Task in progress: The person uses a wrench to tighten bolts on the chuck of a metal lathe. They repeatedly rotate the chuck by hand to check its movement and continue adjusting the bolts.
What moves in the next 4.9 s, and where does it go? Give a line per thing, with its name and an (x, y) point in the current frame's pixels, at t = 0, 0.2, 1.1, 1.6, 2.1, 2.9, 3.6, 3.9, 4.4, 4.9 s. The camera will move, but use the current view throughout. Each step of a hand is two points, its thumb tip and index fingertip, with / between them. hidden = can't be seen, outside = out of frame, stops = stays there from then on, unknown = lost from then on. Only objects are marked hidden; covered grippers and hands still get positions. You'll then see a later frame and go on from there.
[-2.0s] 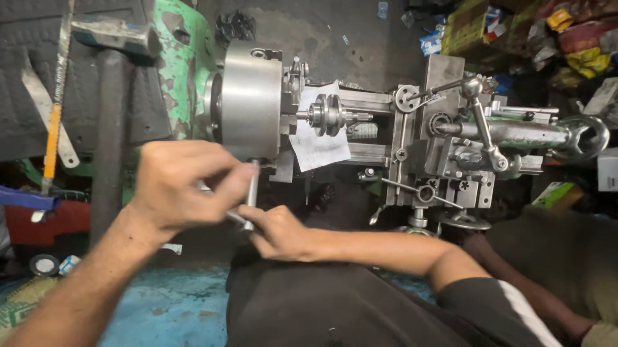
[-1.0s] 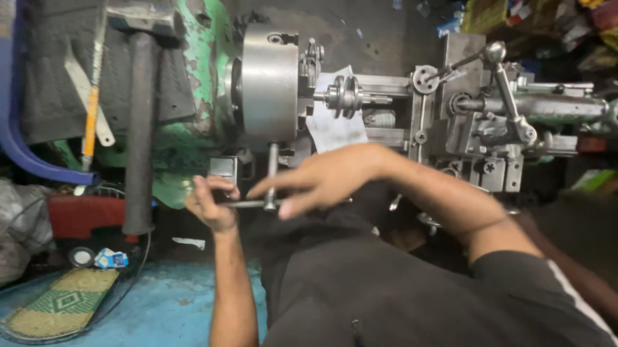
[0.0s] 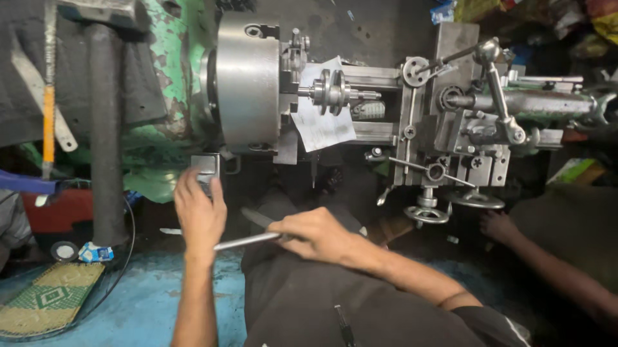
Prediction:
steel T-handle chuck wrench: (280, 233) (311, 218) (317, 215) (325, 215) (327, 215) (329, 223) (339, 217) (337, 214) (335, 78) (237, 110)
round steel lathe chuck: (250, 83) (250, 83) (250, 83) (253, 85) (248, 86) (252, 85) (247, 83) (249, 84) (256, 75) (251, 99)
left hand: (208, 182)/(196, 176) (193, 176)/(184, 175) (240, 162)/(221, 148) (228, 20)/outside (242, 150)/(231, 139) (231, 18)/outside (248, 157)/(238, 150) (234, 158)/(221, 151) (237, 142)/(232, 128) (221, 160)/(193, 145)
right hand: (285, 242)/(273, 228) (308, 225)/(300, 214) (319, 221)/(310, 209) (325, 222)/(318, 210) (327, 221)/(320, 209) (330, 230)/(321, 218) (343, 225)/(332, 212) (340, 223)/(330, 208) (314, 92)/(324, 72) (243, 126)/(247, 101)

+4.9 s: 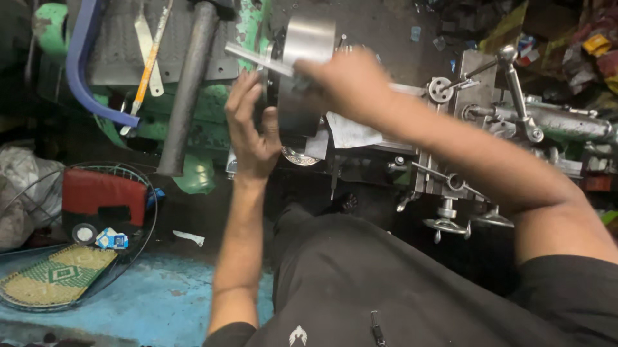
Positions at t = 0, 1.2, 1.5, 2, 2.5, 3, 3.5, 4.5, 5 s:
steel T-handle chuck wrench: (297, 74) (290, 161) (297, 204) (316, 22) (312, 120) (297, 152) (317, 178) (345, 216) (353, 214)
left hand: (278, 113)/(262, 91) (285, 164)/(291, 164) (309, 194)/(305, 198) (313, 2)/(315, 16) (316, 124)/(293, 104) (287, 122)/(283, 122) (345, 148)/(341, 125) (257, 172)/(232, 154) (281, 100)/(277, 76)
right hand: (301, 87)/(307, 68) (499, 77)/(500, 74) (490, 127)/(489, 125) (425, 157)/(426, 154) (361, 129)/(337, 105) (300, 185)/(286, 159) (265, 199)/(267, 188) (340, 222)/(337, 212) (348, 220)/(346, 211)

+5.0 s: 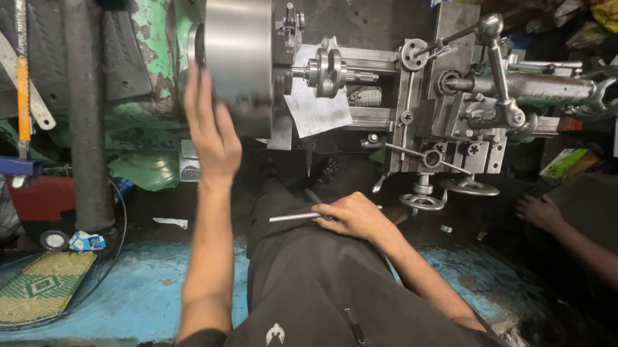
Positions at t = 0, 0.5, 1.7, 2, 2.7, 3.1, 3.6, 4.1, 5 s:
steel T-handle chuck wrench: (323, 214) (326, 216) (374, 108) outside (219, 16) (232, 68) (231, 26) (237, 134) (221, 125)
ball-ended tool post lever: (501, 73) (501, 73) (501, 73) (501, 73) (501, 73) (501, 73) (501, 73) (487, 67) (492, 82)
left hand: (218, 104)/(205, 75) (201, 36)/(193, 9) (224, 108)/(201, 81) (230, 128)/(222, 112) (244, 57)/outside (245, 80)/(226, 52) (248, 33)/(213, 27) (256, 135)/(242, 132) (202, 95)/(208, 133)
right hand: (318, 221)/(316, 211) (320, 224)/(319, 212) (357, 106)/(357, 106) outside (216, 46)/outside (251, 187)/(243, 139) (433, 71)/(458, 44) (481, 51)/(485, 51) (465, 83)/(481, 73)

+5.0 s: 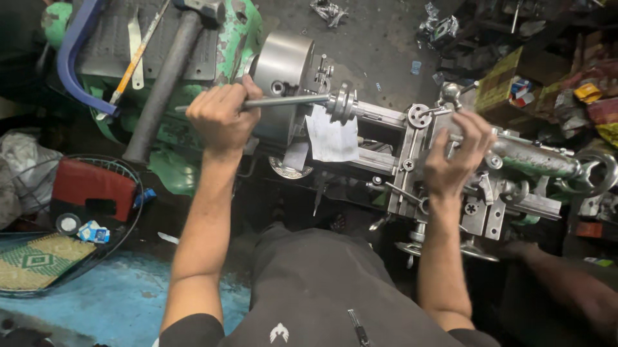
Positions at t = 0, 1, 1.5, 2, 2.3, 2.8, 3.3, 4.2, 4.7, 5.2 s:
steel T-handle chuck wrench: (251, 103) (266, 178) (255, 172) (269, 155) (261, 170) (262, 185) (255, 169) (256, 180) (283, 210) (360, 213)
left hand: (245, 78)/(241, 107) (263, 182)/(269, 172) (220, 127)/(231, 117) (308, 137)/(292, 133) (277, 105)/(280, 91) (249, 188)/(263, 199) (273, 169)/(251, 165) (271, 191)/(261, 176) (286, 219)/(290, 205) (229, 154)/(213, 152)
right hand: (446, 124)/(455, 115) (276, 191)/(275, 190) (271, 194)/(264, 161) (247, 221)/(246, 200) (240, 210)/(241, 190) (245, 180)/(246, 153) (254, 81)/(279, 121) (257, 132)/(267, 164) (278, 196)/(281, 173) (349, 201)/(339, 199)

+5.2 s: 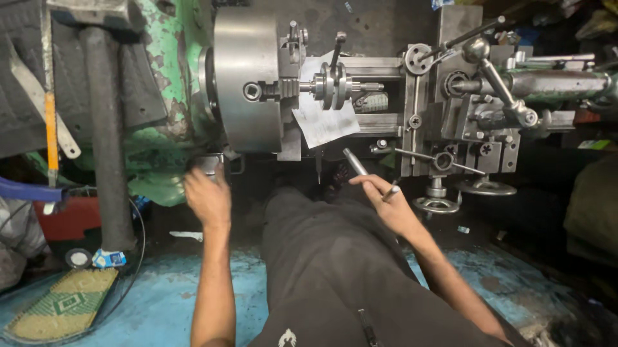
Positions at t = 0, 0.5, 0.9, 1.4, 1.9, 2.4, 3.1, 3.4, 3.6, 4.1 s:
steel T-handle chuck wrench: (377, 190) (356, 215) (351, 210) (263, 200) (243, 169) (259, 176) stops
small steel crankshaft: (333, 87) (333, 87) (333, 87) (333, 87) (333, 87) (333, 87) (333, 87) (344, 84) (343, 81) (360, 84)
steel lathe carriage: (450, 111) (450, 111) (450, 111) (450, 111) (449, 112) (442, 104) (440, 105) (434, 102) (436, 107) (431, 104)
left hand: (214, 164)/(195, 166) (230, 186)/(194, 164) (265, 183)/(259, 171) (273, 199)/(269, 194) (238, 155)/(238, 145) (269, 188)/(257, 167) (327, 132)/(319, 114) (352, 83)/(338, 55) (355, 78)/(352, 59) (365, 118)/(356, 108)
right hand: (364, 186)/(352, 184) (343, 208)/(338, 195) (338, 216)/(339, 207) (358, 191)/(355, 180) (487, 186)/(491, 182) (469, 183)/(471, 186) (488, 190)/(482, 198) (474, 184)/(470, 185) (490, 193)/(488, 193) (469, 186)/(465, 188)

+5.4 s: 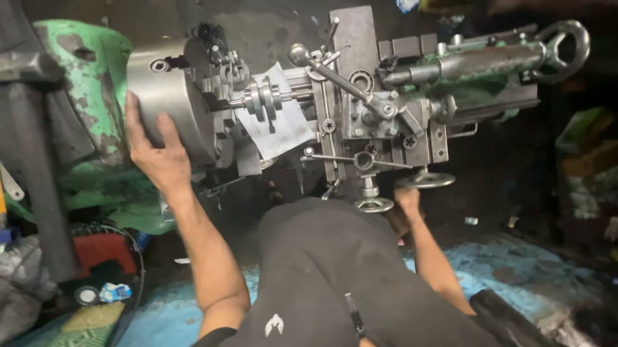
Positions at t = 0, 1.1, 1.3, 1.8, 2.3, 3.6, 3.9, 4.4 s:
steel lathe carriage: (364, 111) (354, 112) stops
green lathe tailstock: (488, 65) (488, 65) (488, 65) (488, 65) (488, 65) (488, 65) (505, 66) (512, 71)
left hand: (162, 116)/(130, 96) (162, 114)/(135, 92) (160, 112)/(135, 92) (305, 100)/(282, 63) (301, 104)/(281, 75) (193, 109)/(181, 96) (159, 106)/(125, 82) (156, 110)/(119, 90)
right hand: (407, 170)/(408, 170) (429, 178)/(430, 177) (392, 185)/(396, 188) (378, 182)/(384, 181) (380, 185)/(385, 177) (476, 152)/(474, 147) (614, 47)/(566, 71) outside/(556, 12)

